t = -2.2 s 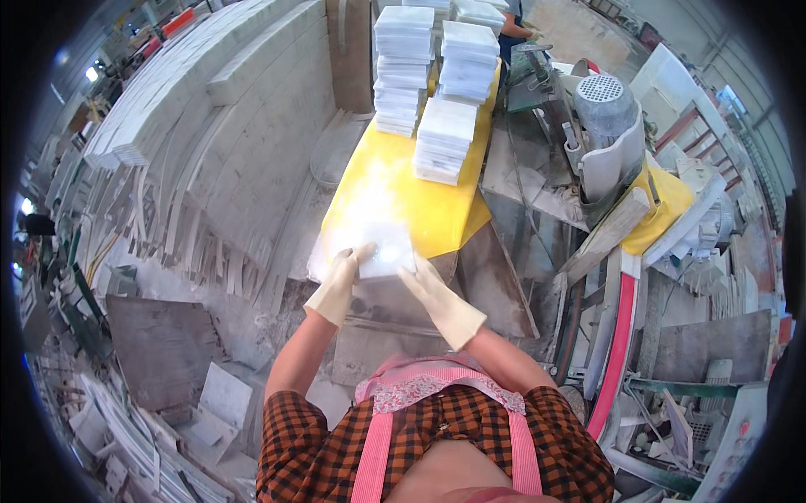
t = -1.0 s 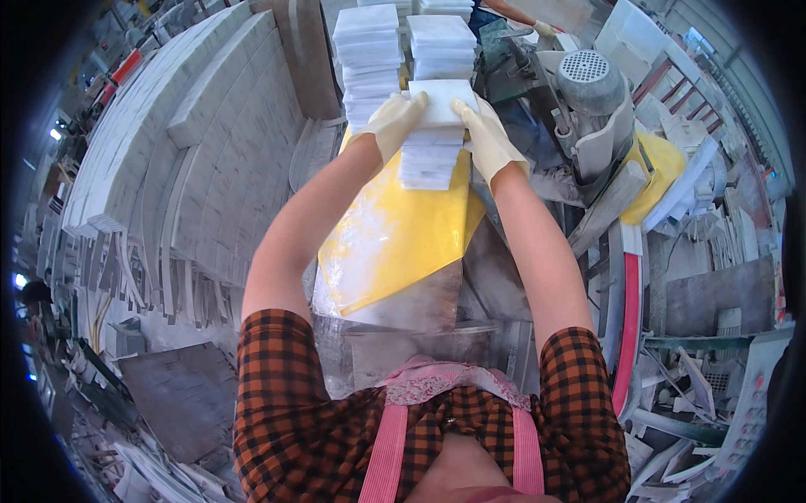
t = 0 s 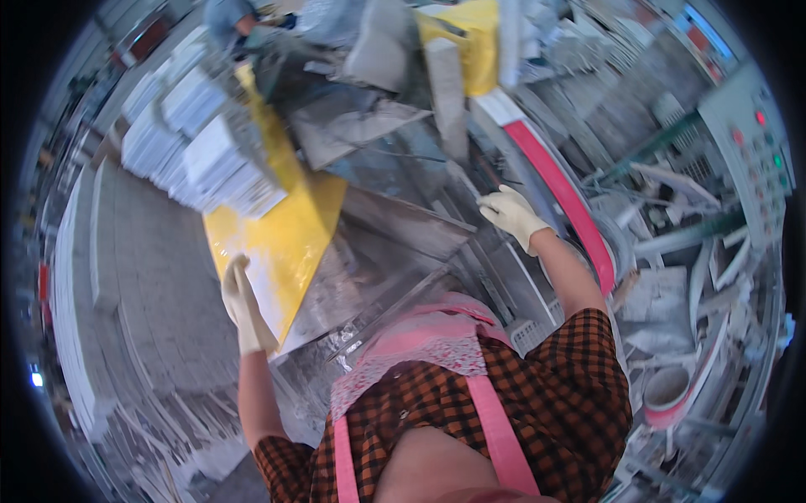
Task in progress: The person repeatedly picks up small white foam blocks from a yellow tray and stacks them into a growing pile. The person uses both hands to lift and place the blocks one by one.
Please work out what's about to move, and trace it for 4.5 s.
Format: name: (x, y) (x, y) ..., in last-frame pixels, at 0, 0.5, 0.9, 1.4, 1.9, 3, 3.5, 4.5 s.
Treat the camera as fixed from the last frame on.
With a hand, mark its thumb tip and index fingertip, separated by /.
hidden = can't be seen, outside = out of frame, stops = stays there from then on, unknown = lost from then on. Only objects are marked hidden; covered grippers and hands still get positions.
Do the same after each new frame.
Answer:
left hand: (240, 260)/(244, 256) (379, 290)/(373, 291) (378, 300)/(372, 299) (379, 301)/(373, 304) (397, 294)/(393, 293) (383, 298)/(380, 302) (383, 292)/(379, 294) (374, 280)/(368, 287)
right hand: (483, 209)/(480, 204) (533, 248)/(537, 245) (537, 258)/(543, 257) (530, 230)/(533, 232) (540, 232)/(544, 230) (533, 238)/(542, 238) (531, 229)/(535, 230) (529, 211)/(532, 211)

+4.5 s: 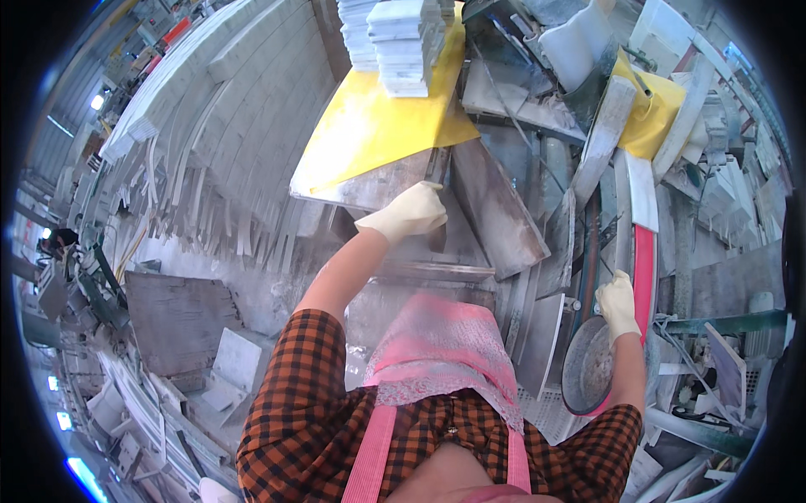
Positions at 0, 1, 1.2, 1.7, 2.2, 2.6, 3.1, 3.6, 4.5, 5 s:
left hand: (438, 219)/(428, 221) (285, 216)/(279, 216) (299, 195)/(290, 185) (386, 169)/(384, 158) (391, 178)/(382, 157) (391, 182)/(383, 161) (387, 178)/(379, 159) (369, 177)/(362, 162) (383, 178)/(378, 167) (382, 177)/(376, 164)
right hand: (603, 290)/(605, 293) (596, 273)/(598, 275) (595, 281)/(599, 286) (604, 291)/(608, 290) (606, 300)/(608, 302) (605, 293)/(600, 296) (593, 289)/(596, 292) (584, 290)/(584, 289) (602, 291)/(602, 288) (602, 284)/(602, 287)

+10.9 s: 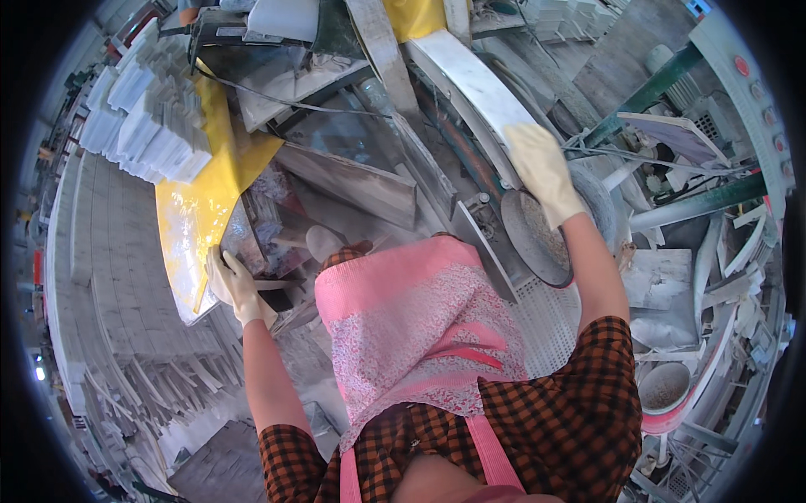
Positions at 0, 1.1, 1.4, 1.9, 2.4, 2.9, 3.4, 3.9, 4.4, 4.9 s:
small bunch of white square tiles: (520, 136) (520, 136) (520, 136) (520, 136) (478, 91) (474, 78) (184, 219) (199, 254) stops
left hand: (225, 252)/(215, 246) (231, 249)/(219, 244) (227, 251)/(216, 245) (227, 254)/(217, 247) (232, 253)/(219, 249) (236, 247)/(220, 245) (249, 242)/(208, 241) (238, 235)/(199, 244) (221, 244)/(212, 253) (216, 253)/(213, 258)
right hand: (514, 154)/(512, 138) (518, 150)/(512, 116) (510, 129)/(506, 104) (497, 106)/(496, 89) (500, 107)/(492, 80) (491, 83)/(507, 75) (226, 156)/(235, 153) (243, 234)/(240, 196) (488, 161)/(478, 144) (483, 157)/(477, 143)

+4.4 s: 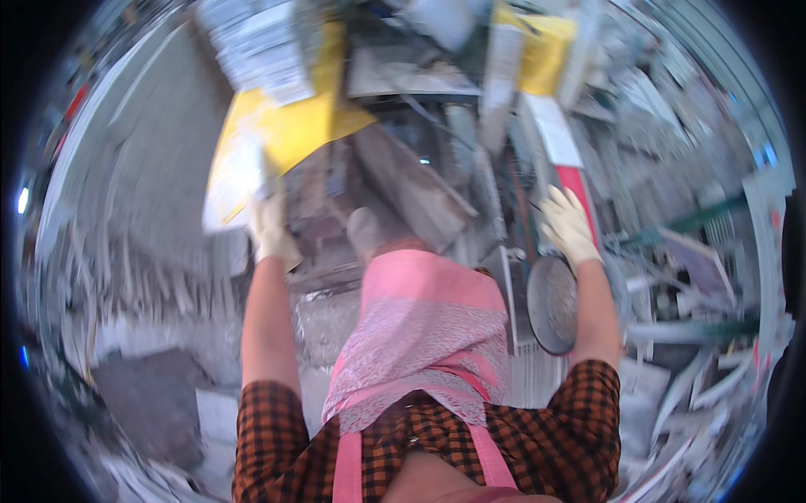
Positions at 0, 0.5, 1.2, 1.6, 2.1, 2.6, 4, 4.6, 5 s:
right hand: (544, 223)/(543, 206) (539, 218)/(538, 205) (535, 223)/(539, 228) (537, 220)/(540, 226) (536, 213)/(540, 212) (540, 213)/(549, 213) (544, 214)/(553, 217) (539, 216)/(548, 216) (538, 214)/(546, 215)

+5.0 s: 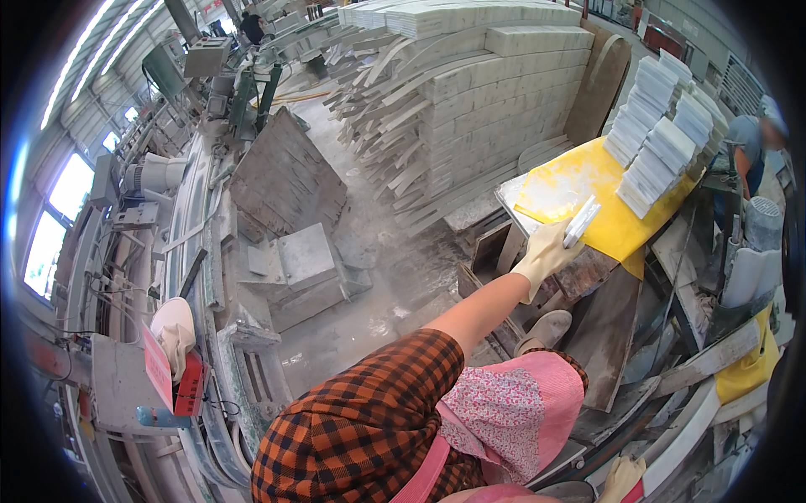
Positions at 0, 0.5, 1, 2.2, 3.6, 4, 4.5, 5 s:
small bunch of white square tiles: (581, 220) (581, 221) (582, 223) (589, 224) (588, 225) (589, 225) (562, 218) (566, 204)
left hand: (581, 242)/(574, 227) (582, 243)/(574, 226) (580, 243)/(573, 230) (583, 243)/(576, 235) (586, 247)/(576, 236) (585, 247)/(576, 237) (537, 272)/(563, 254) (573, 228)/(563, 216)
right hand: (621, 457)/(620, 464) (619, 460)/(621, 465) (614, 464)/(618, 467) (620, 460)/(621, 469) (612, 476)/(615, 474) (613, 477)/(618, 472) (614, 465)/(614, 465) (593, 502)/(625, 501)

